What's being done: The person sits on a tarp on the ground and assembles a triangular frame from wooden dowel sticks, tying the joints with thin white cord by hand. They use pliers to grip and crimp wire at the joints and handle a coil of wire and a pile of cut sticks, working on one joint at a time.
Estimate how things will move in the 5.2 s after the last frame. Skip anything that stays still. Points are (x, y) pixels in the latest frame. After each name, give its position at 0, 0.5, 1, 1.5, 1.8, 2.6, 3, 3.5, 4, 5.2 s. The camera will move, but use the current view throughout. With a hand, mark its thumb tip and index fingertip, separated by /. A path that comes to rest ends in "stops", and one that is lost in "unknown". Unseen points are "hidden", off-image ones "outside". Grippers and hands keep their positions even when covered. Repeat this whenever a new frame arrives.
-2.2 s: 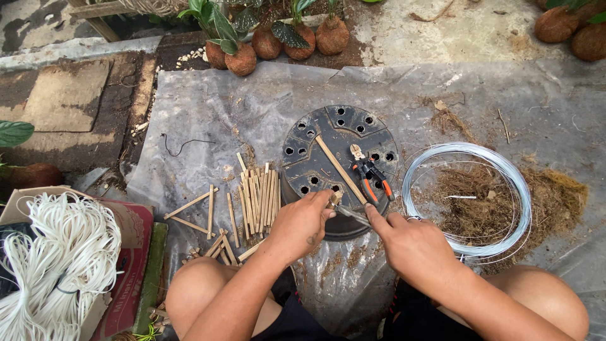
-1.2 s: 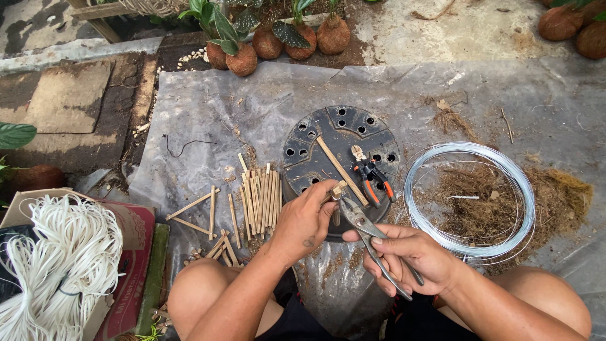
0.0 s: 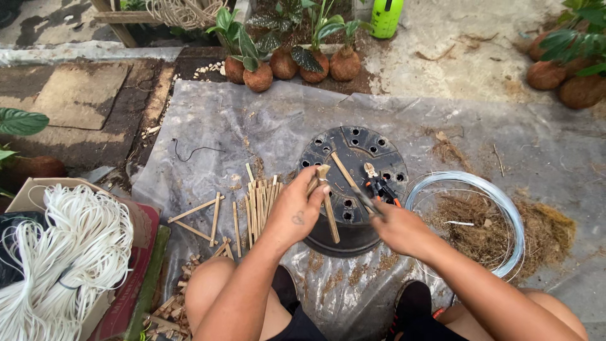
silver slip-joint pliers: (369, 207) (342, 189) stops
orange and black wire cutters: (379, 186) (379, 186) (390, 191) (383, 216) (377, 214) (367, 218) (367, 221) (366, 222) (374, 218) (371, 227)
V-shaped frame of joined wooden sticks: (327, 199) (318, 200) (347, 217) (349, 225) (352, 232) (353, 239) (356, 242) (355, 243) stops
left hand: (326, 189)/(320, 171) (313, 188)/(308, 177) (336, 195)/(339, 186) (344, 205)/(345, 197) (350, 212)/(351, 199) (350, 220)/(357, 203) (352, 220)/(357, 210) (352, 223)/(355, 210) (351, 219)/(351, 203) (349, 218)/(350, 206)
right hand: (373, 218)/(373, 201) (350, 193)/(361, 186) (380, 177)/(387, 177) (390, 238)/(378, 213) (389, 237)/(385, 190) (379, 237)/(377, 201) (373, 236)/(376, 215) (373, 236)/(372, 216) (370, 239)/(361, 220) (372, 248)/(363, 220)

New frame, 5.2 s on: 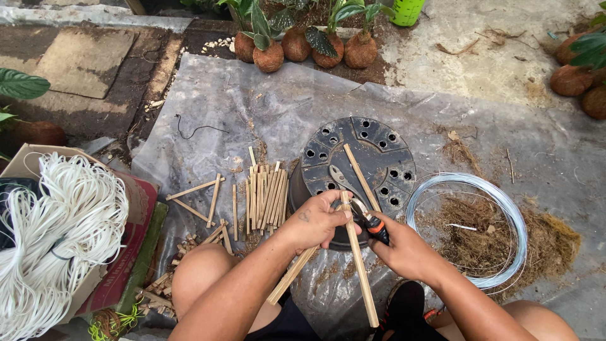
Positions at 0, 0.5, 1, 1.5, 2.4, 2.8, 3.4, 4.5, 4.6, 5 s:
orange and black wire cutters: (374, 225) (373, 223) (383, 232) (383, 219) (389, 213) (414, 203) (417, 200) (398, 218) (400, 218) (417, 225)
V-shaped frame of joined wooden sticks: (349, 237) (349, 237) (350, 237) (351, 237) (350, 236) (351, 237) (353, 238) (361, 232) (360, 233) (355, 237)
left hand: (350, 212)/(353, 199) (350, 211)/(352, 199) (350, 212)/(351, 204) (351, 214)/(358, 214) (349, 213)/(356, 213) (351, 211)/(359, 208) (354, 215)/(362, 209) (359, 212)/(366, 204) (361, 214)/(369, 205) (356, 221)/(365, 215)
right hand: (371, 243)/(365, 214) (377, 244)/(369, 207) (375, 243)/(368, 239) (373, 234)/(379, 210) (385, 228)/(394, 195) (394, 213)/(407, 187) (401, 211)/(414, 181) (393, 238)/(391, 199) (389, 233)/(391, 199) (402, 227)/(416, 203)

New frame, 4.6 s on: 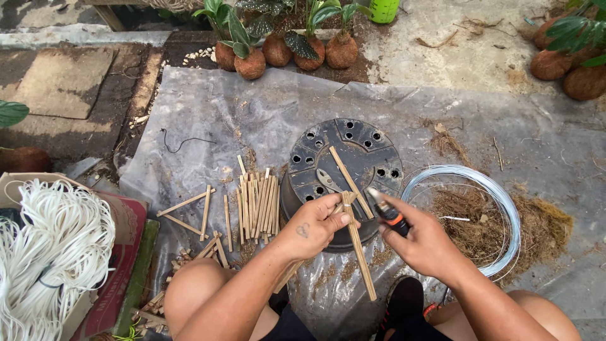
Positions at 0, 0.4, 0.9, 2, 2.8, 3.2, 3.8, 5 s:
orange and black wire cutters: (392, 216) (408, 222) (376, 231) (379, 234) (397, 240) (371, 229) (368, 166) (377, 167)
V-shaped frame of joined wooden sticks: (353, 234) (348, 239) (346, 244) (342, 248) (341, 246) (337, 246) (298, 184) (316, 194)
single wooden stick: (351, 182) (351, 182) (351, 182) (351, 182) (351, 182) (351, 182) (351, 182) (373, 193)
left hand: (352, 215)/(360, 206) (348, 223)/(357, 216) (352, 226)/(363, 216) (346, 227)/(354, 221) (342, 227)/(350, 224) (340, 226)/(347, 220) (276, 157)/(285, 159) (300, 205)/(320, 181)
right hand: (382, 232)/(382, 198) (394, 225)/(406, 200) (386, 247)/(375, 222) (375, 250)/(368, 220) (378, 245)/(382, 215) (366, 245)/(364, 220) (364, 179)/(376, 156) (366, 203)/(366, 209)

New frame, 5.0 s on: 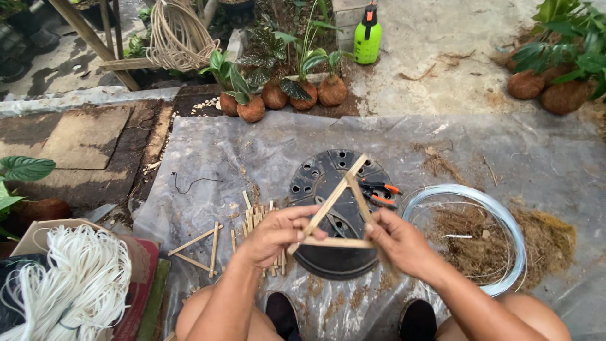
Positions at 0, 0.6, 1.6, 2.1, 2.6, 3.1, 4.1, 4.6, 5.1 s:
V-shaped frame of joined wooden sticks: (317, 223) (310, 263) (307, 281) (302, 269) (300, 271) (296, 270) stops
single wooden stick: (367, 216) (347, 242) (346, 237) (330, 228) (334, 226) (334, 225) (335, 218) stops
left hand: (302, 234)/(320, 210) (327, 213)/(329, 199) (332, 211)/(332, 206) (293, 188)/(294, 176) (305, 193)/(304, 181) (293, 187)/(296, 179) stops
right hand: (366, 227)/(367, 234) (351, 258)/(361, 260) (353, 254)/(359, 266) (363, 272)/(356, 242) (365, 265)/(361, 254) (373, 265)/(364, 244) (380, 251)/(371, 238) stops

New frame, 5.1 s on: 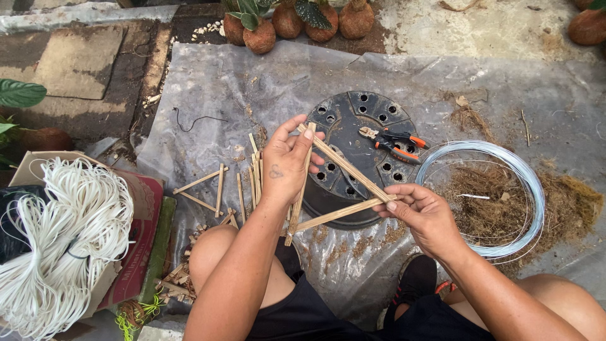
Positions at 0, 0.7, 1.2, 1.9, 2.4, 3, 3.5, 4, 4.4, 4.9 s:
V-shaped frame of joined wooden sticks: (303, 221) (305, 219) (305, 220) (285, 223) (259, 253) (269, 281) (273, 278) (276, 277) (277, 275) (282, 277)
single wooden stick: (348, 168) (348, 165) (342, 167) (308, 173) (271, 224) (246, 257) (251, 254) (256, 255) (256, 252) (260, 255)
left hand: (310, 132)/(304, 118) (316, 137)/(305, 116) (310, 135)/(308, 128) (272, 140)/(277, 138) (238, 202)/(242, 191) (241, 224)/(242, 217) (255, 225)/(253, 216) (258, 228)/(254, 216) (260, 231)/(257, 219) (257, 234)/(257, 227)
right hand: (393, 204)/(386, 190) (393, 203)/(386, 191) (388, 206)/(383, 194) outside/(593, 148) (464, 249)/(463, 241) (411, 256)/(410, 249) (416, 242)/(419, 229) (409, 245)/(410, 241) (426, 236)/(431, 224) (511, 245)/(511, 249)

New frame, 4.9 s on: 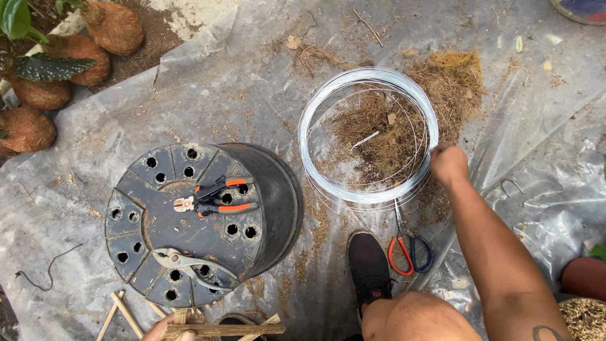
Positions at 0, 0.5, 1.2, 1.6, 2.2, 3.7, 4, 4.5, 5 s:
V-shaped frame of joined wooden sticks: (260, 328) (259, 328) outside (252, 334) (258, 338) (236, 333) outside outside outside
single wooden stick: (225, 330) (229, 327) (268, 307) (287, 292) (296, 298) (269, 272) (279, 298) (290, 313) (278, 307)
short piece of thin wire: hidden (424, 120) (372, 120) (265, 236) (277, 214) hidden (258, 242) (268, 248) (265, 238)
left hand: (204, 319)/(204, 303) (201, 318)/(198, 304) (237, 287)/(240, 264) (262, 258)/(268, 263) (274, 266)/(280, 252) (229, 257)/(238, 241) (253, 272)/(252, 248) (268, 280)/(261, 264) (265, 272)/(268, 274)
right hand: (428, 140)/(431, 141) (432, 106)/(433, 95) (378, 118)/(378, 105) (282, 241)/(266, 228) (277, 208)/(278, 199) (269, 272)/(277, 271) (269, 247)/(262, 234) (269, 252)/(272, 247) (271, 237)/(261, 228)

